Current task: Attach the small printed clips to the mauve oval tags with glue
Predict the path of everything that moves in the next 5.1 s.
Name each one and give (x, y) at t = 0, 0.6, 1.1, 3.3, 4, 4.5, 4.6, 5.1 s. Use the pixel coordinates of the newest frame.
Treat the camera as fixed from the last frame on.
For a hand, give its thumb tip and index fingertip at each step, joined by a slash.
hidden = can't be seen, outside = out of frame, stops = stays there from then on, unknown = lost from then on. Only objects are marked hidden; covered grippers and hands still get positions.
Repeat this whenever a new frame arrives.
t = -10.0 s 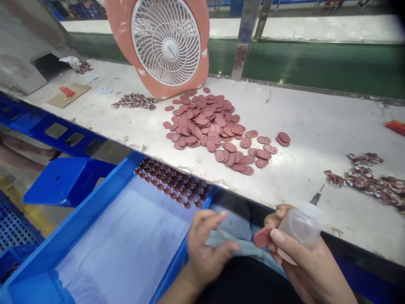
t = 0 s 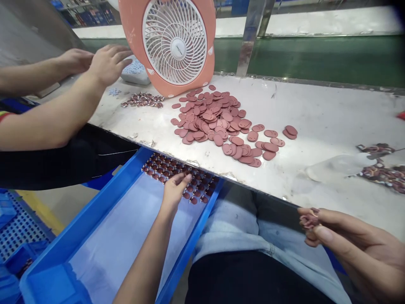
mauve oval tag: (308, 221) (263, 245) (268, 248) (276, 251) (267, 234) (244, 232) stops
small printed clip: (313, 215) (284, 241) (282, 248) (296, 277) (277, 245) (250, 235) (250, 235) (253, 235)
left hand: (190, 174)/(189, 173) (256, 234)/(275, 244) (262, 234)/(278, 249) (280, 261)/(281, 248) (268, 231)/(275, 239) (235, 221)/(248, 226) (233, 221)/(247, 227) (234, 221)/(253, 228)
right hand: (307, 227)/(305, 220) (289, 251)/(277, 239) (291, 260)/(275, 247) unknown

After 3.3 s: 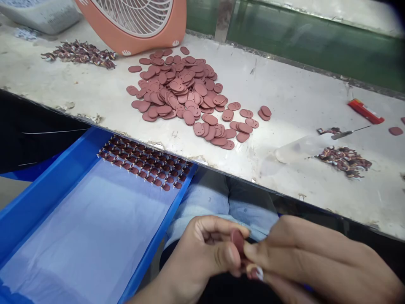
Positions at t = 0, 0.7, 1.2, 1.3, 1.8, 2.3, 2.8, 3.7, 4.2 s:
mauve oval tag: (237, 243) (230, 224) (208, 223) (207, 222) (210, 222) (213, 205) (189, 188) (168, 196) hidden
small printed clip: (254, 271) (240, 234) (214, 225) (214, 225) (216, 226) (218, 217) (180, 197) (165, 197) hidden
left hand: (240, 258)/(243, 238) (231, 222)/(238, 226) (198, 213)/(213, 214) (196, 213)/(212, 216) (198, 212)/(219, 216) (192, 205)/(215, 199) (183, 195)/(180, 198) (169, 195)/(166, 194) (188, 162)/(181, 146)

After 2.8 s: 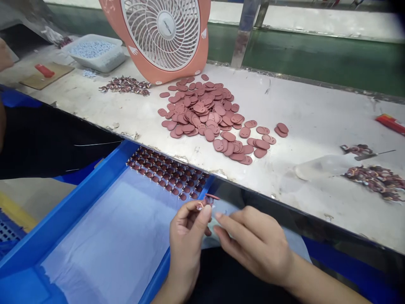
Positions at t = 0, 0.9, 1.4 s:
mauve oval tag: (210, 198) (185, 205) hidden
small printed clip: (202, 206) (182, 205) hidden
left hand: (206, 205)/(202, 208) (186, 204)/(182, 203) (210, 174)/(204, 159)
right hand: (223, 228)/(218, 220) (284, 232)/(277, 247) (319, 184)/(345, 166)

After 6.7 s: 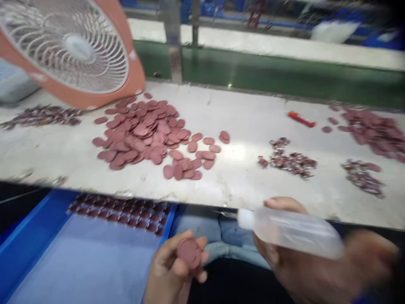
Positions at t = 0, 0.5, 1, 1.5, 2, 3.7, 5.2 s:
clear glue bottle with needle tip: (291, 231) (235, 168) stops
mauve oval tag: (189, 253) (195, 250) (202, 247) (222, 264) (222, 262) (220, 271) (183, 224)
small printed clip: (263, 162) (267, 167) (271, 173) (238, 258) (231, 261) outside (182, 237)
right hand: (344, 248)/(249, 202) (239, 172)/(251, 143) (270, 175)/(269, 174) (243, 268)/(231, 265) (238, 266)/(228, 270) (237, 296)/(223, 290) (200, 237)/(184, 232)

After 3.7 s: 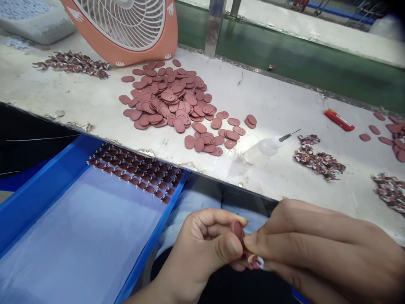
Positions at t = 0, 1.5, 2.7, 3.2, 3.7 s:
mauve oval tag: (237, 234) (204, 188) (81, 171) (82, 170) (51, 162)
small printed clip: (254, 261) (202, 198) (83, 170) (83, 168) (52, 160)
left hand: (244, 238)/(245, 225) (182, 191)/(192, 195) (86, 171)/(78, 169) (83, 167)/(76, 165) (144, 130)/(143, 123)
right hand: (259, 254)/(244, 247) (217, 203)/(206, 193) unknown

